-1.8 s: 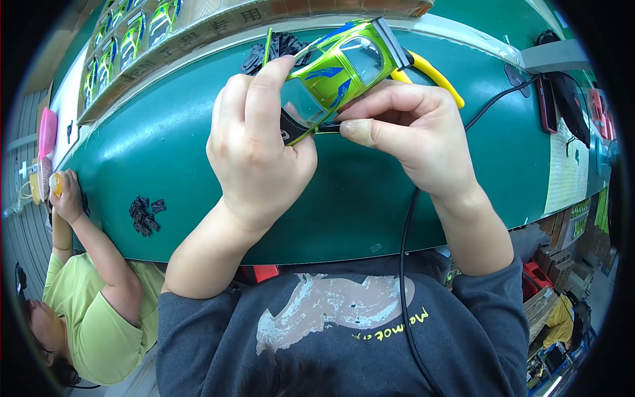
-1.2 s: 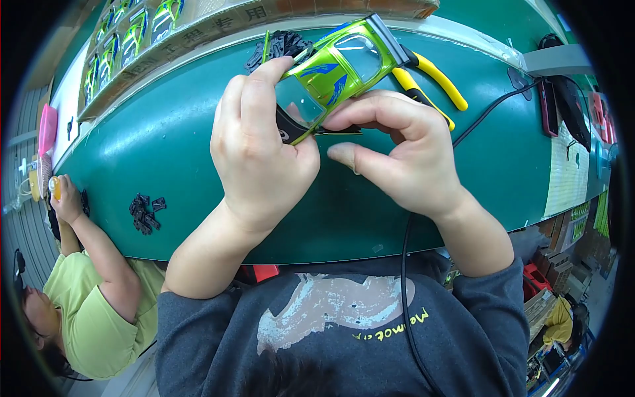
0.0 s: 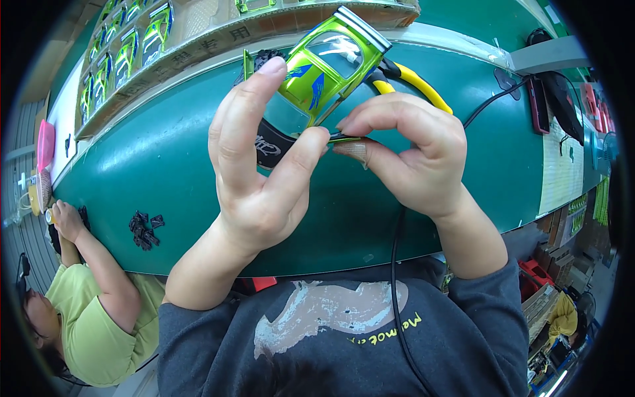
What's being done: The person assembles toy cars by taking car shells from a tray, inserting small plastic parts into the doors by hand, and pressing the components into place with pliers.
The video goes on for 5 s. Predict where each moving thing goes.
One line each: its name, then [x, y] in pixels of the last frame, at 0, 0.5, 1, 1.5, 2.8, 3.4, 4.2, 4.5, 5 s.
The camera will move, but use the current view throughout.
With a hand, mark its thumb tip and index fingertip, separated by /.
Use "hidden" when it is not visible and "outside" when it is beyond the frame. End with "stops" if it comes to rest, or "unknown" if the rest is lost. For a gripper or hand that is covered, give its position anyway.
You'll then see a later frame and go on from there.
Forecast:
green toy car shell: [316, 84] [316, 88] [317, 94] [295, 78] [318, 92] [150, 46] [161, 43] [171, 36] [323, 113]
small black plastic door panel: [343, 137] [330, 142] [331, 146] [309, 87] [323, 163] [185, 81] [192, 80] [199, 77] [298, 176]
small black plastic door panel: hidden hidden hidden hidden hidden [250, 103] [271, 113] [268, 123] [396, 91]
left hand: [313, 139]/[316, 128] [307, 138]/[293, 75] [287, 129]/[272, 84] [278, 113]/[283, 95] [278, 126]/[262, 82] [156, 73]/[139, 66] [172, 73]/[155, 61] [183, 68]/[166, 53] [278, 127]/[274, 86]
right hand: [346, 143]/[354, 130] [347, 147]/[354, 137] [331, 153]/[338, 139] [338, 154]/[348, 104] [325, 172]/[338, 161] [273, 110]/[265, 88] [273, 123]/[278, 106] [276, 126]/[288, 111] [395, 96]/[388, 82]

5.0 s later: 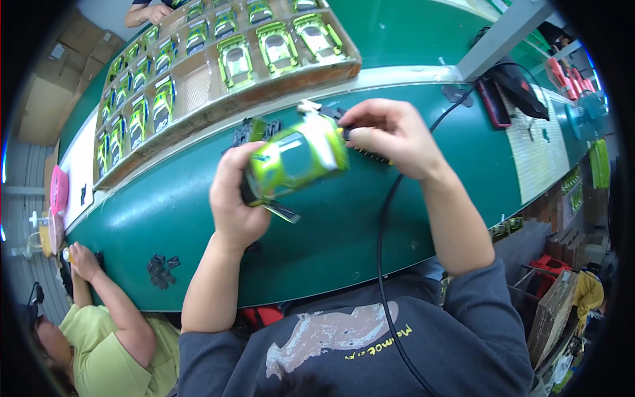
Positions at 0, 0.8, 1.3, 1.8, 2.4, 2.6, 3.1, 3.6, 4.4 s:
green toy car shell: [295, 161] [337, 221] [340, 224] [343, 222] [346, 227] [345, 227] [345, 235] [342, 239] [333, 231]
small black plastic door panel: [283, 211] [319, 253] [322, 258] [325, 255] [329, 262] [327, 263] [326, 271] [324, 274] [312, 271]
small black plastic door panel: [346, 133] [326, 180] [327, 183] [329, 183] [333, 188] [333, 187] [332, 193] [324, 198] [319, 190]
left hand: [264, 177]/[257, 146] [309, 216]/[295, 167] [316, 227]/[303, 174] [322, 224]/[308, 168] [323, 231]/[315, 183] [322, 233]/[313, 191] [319, 239]/[328, 205] [311, 242]/[320, 209] [304, 233]/[310, 196]
right hand: [346, 137]/[341, 127] [339, 180]/[339, 168] [341, 179]/[346, 169] [344, 178]/[349, 170] [345, 186]/[355, 175] [340, 188]/[354, 172] [336, 196]/[336, 186] [333, 194]/[329, 187] [329, 185]/[323, 175]

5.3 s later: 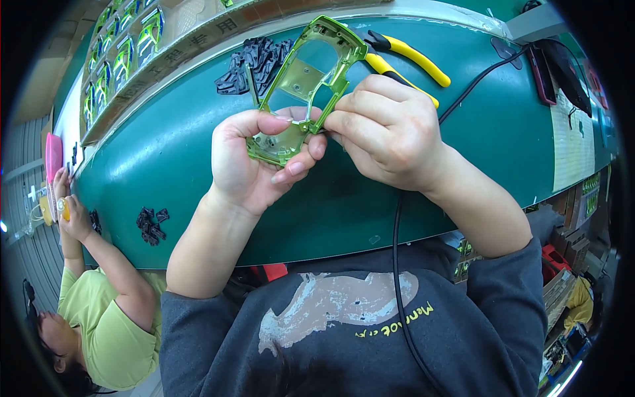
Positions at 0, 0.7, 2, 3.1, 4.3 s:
green toy car shell: [303, 89] [292, 81] [206, 42] [214, 31] [322, 121]
yellow-handled pliers: [392, 56] [392, 56] [329, 95] [401, 63] [392, 56]
small black plastic door panel: [252, 85] [240, 79] [179, 110] [173, 114] hidden
left hand: [267, 113]/[317, 110] [257, 110]/[310, 106] [216, 98]/[236, 61] [228, 111]/[245, 67] [298, 147]/[286, 72]
right hand: [341, 131]/[333, 118] [339, 122]/[340, 115] [367, 174]/[306, 124] [413, 91]/[416, 51] [349, 175]/[331, 80]

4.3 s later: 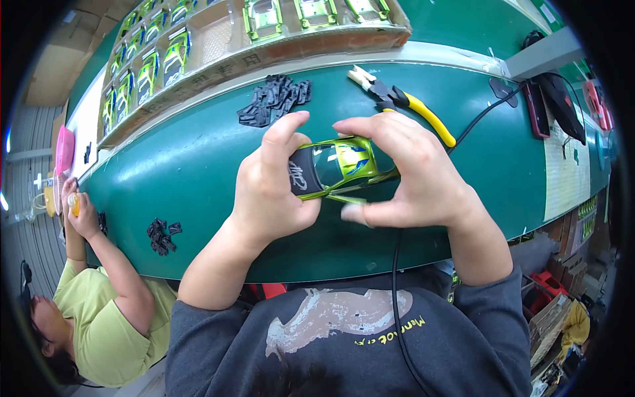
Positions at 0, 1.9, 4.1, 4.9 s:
green toy car shell: [339, 166] [210, 33] stops
green toy car shell: [177, 57] [355, 169] hidden [310, 115]
small black plastic door panel: hidden hidden [266, 225] [313, 154]
left hand: [311, 178]/[308, 113] [337, 195]/[341, 147] unknown
right hand: [354, 206]/[345, 124] [342, 149]/[339, 144] [278, 231]/[269, 214] [326, 156]/[316, 145]

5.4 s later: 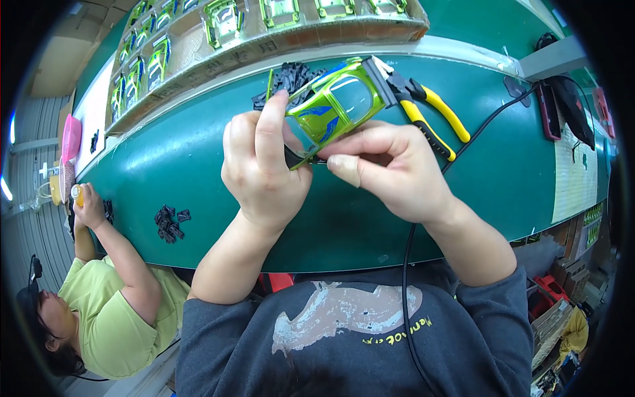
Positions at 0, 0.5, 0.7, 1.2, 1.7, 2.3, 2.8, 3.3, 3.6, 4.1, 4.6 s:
green toy car shell: [329, 109] [325, 106] [334, 94] [327, 97] [335, 95] [345, 95] [350, 79] [365, 82] [365, 76] [367, 72] [377, 80]
small black plastic door panel: [319, 159] [319, 153] [333, 147] [348, 147] [353, 148] [355, 155] [367, 130] [397, 122] [397, 120] [397, 115] [403, 129]
left hand: [282, 141]/[284, 90] [293, 139]/[286, 92] [317, 150]/[331, 100] [318, 151]/[326, 141] [321, 152]/[331, 137] [330, 153]/[334, 143] [341, 142]/[341, 130] [362, 140]/[356, 132] [360, 137]/[355, 130] [364, 134]/[359, 123] [364, 142]/[363, 130]
right hand: [334, 166]/[322, 151] [338, 161]/[329, 153] [350, 149]/[342, 140] [349, 156]/[355, 143] [354, 149]/[354, 141] [356, 154]/[355, 146] [367, 139]/[369, 128] [390, 127]/[391, 118] [392, 124]/[391, 114] [391, 118]/[389, 108] [391, 129]/[391, 123]

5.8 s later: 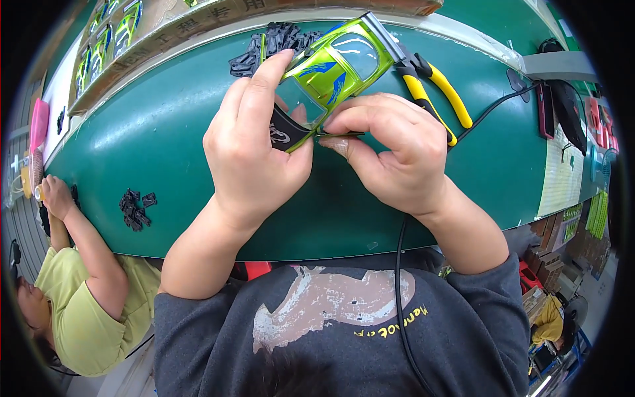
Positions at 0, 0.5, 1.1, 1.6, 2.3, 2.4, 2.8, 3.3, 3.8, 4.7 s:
green toy car shell: [329, 77] [315, 68] [271, 40] [151, 37] [261, 29] [316, 72] [357, 154] [360, 167] [364, 179] [374, 196]
small black plastic door panel: [339, 133] [333, 123] [287, 106] [190, 64] [268, 110] [299, 150] [333, 201] [336, 209] [336, 221] [341, 237]
small black plastic door panel: hidden hidden hidden hidden [352, 52] [355, 64] [368, 114] [370, 113] [379, 120] [367, 139]
left hand: [292, 118]/[293, 53] [286, 108]/[277, 53] [241, 82]/[223, 40] [172, 49]/[147, 48] [243, 68]/[220, 29] [273, 101]/[274, 44] [310, 146]/[354, 99] [316, 151]/[361, 104] [326, 155]/[350, 88] [332, 175]/[357, 98]
right hand: [333, 136]/[338, 128] [337, 132]/[348, 111] [339, 129]/[336, 107] [250, 89]/[273, 64] [359, 66]/[362, 62] [389, 69]/[385, 65] [387, 114]/[386, 103] [386, 118]/[385, 107] [395, 121]/[396, 109] [375, 144]/[396, 128]

